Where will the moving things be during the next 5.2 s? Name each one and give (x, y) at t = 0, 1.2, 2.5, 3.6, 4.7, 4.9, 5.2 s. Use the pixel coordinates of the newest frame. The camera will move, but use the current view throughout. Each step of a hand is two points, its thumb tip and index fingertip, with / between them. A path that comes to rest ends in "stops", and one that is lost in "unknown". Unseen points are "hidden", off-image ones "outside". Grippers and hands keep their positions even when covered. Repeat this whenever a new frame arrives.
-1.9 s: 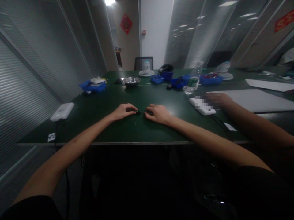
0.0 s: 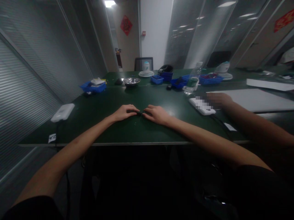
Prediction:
left hand: (136, 114)/(140, 112) (137, 116)/(141, 112) (94, 104)/(94, 103) (89, 99)/(88, 99) (91, 103)/(90, 102) (91, 104)/(89, 102) (93, 105)/(93, 104)

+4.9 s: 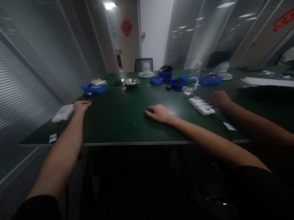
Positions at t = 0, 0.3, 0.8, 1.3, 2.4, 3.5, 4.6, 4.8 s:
small black object: hidden hidden hidden (137, 111) (137, 111) hidden (130, 108) (136, 112)
left hand: (91, 104)/(90, 103) (93, 105)/(93, 105) (100, 104)/(99, 103) (135, 112)/(139, 110) (137, 114)/(142, 112) (99, 102)/(99, 101) (128, 108)/(130, 107) (135, 112)/(138, 111)

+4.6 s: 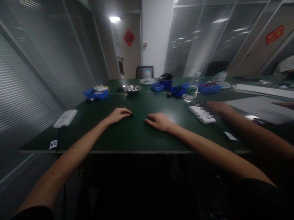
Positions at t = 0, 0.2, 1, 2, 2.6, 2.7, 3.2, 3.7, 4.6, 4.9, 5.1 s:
small black object: (131, 115) (137, 119) (138, 119) (119, 110) (116, 109) (115, 109) (138, 119) (139, 119) (138, 119) (129, 114) (116, 109)
left hand: (129, 115)/(132, 114) (136, 118)/(139, 118) (138, 120)/(141, 120) (118, 110)/(120, 109) (108, 109)/(109, 108) (116, 110)/(117, 109) (137, 119)/(140, 119) (137, 119)/(140, 119) (137, 120)/(140, 119) (128, 115)/(130, 113) (116, 111)/(117, 109)

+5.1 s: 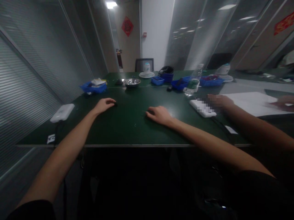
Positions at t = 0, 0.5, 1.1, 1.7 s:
small black object: (115, 104) (123, 107) (135, 112) (139, 114)
left hand: (115, 105)/(116, 103) (103, 103)/(103, 102) (134, 113)/(137, 111) (138, 116)/(141, 113)

